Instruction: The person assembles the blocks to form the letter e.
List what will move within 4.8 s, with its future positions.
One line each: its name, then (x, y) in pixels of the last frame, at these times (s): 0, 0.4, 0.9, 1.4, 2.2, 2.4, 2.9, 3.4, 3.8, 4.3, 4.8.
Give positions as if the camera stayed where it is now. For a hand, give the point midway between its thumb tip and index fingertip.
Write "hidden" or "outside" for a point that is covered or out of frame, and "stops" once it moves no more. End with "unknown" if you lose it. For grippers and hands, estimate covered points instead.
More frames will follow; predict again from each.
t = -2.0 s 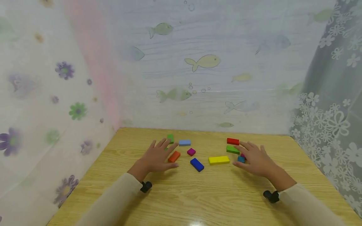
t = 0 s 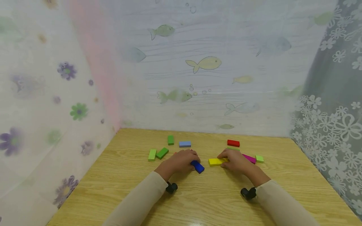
dark blue block: (197, 166) (197, 167) (199, 175) (196, 178) (197, 182) stops
long yellow block: (218, 162) (218, 162) (221, 170) (222, 177) (219, 183) stops
left hand: (196, 167) (194, 168) (195, 176) (193, 179) (193, 184) stops
right hand: (218, 162) (218, 161) (221, 170) (221, 177) (218, 183) stops

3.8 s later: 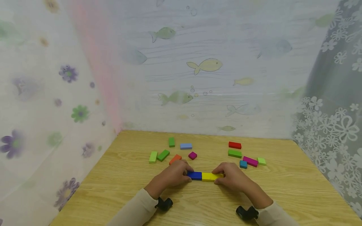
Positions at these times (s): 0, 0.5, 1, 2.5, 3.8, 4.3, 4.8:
right hand: (211, 177) (211, 177) (211, 177) (216, 172) (246, 156) (250, 160) (250, 162)

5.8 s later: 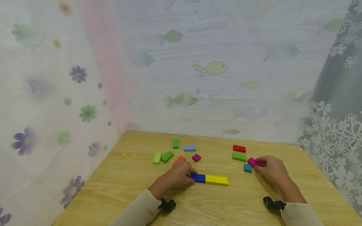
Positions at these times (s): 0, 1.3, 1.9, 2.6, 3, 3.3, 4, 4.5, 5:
long magenta block: (253, 163) (239, 164) (234, 167) (230, 168) (227, 169) stops
right hand: (252, 165) (238, 167) (232, 169) (228, 171) (226, 171) stops

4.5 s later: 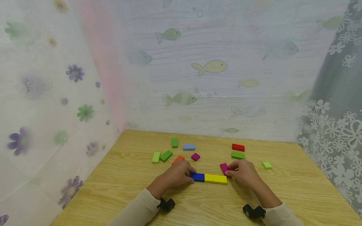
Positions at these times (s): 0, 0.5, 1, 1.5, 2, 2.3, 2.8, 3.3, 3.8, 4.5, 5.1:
right hand: (224, 171) (224, 171) (224, 171) (225, 170) (224, 171) (224, 171) (225, 169) (230, 160) (236, 152) (236, 155) (236, 156)

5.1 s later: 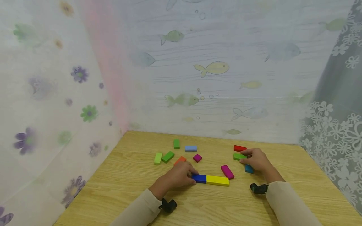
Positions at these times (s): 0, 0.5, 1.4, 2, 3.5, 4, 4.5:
long green block: (240, 157) (239, 156) (231, 155) (225, 156) (215, 160) stops
right hand: (238, 157) (238, 157) (231, 156) (225, 158) (217, 161) (215, 162) (215, 163)

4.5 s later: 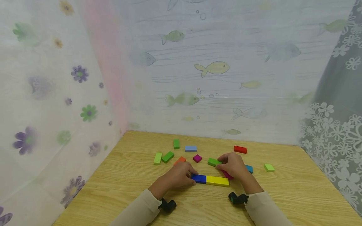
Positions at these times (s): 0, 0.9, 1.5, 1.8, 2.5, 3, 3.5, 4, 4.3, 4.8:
small square magenta block: (197, 158) (197, 158) (197, 158) (197, 158) (197, 158) (197, 158) (197, 158) (199, 157) (193, 157) (185, 156)
left hand: (195, 179) (196, 179) (195, 180) (195, 180) (195, 180) (196, 178) (197, 163) (200, 158) (195, 158) (186, 156)

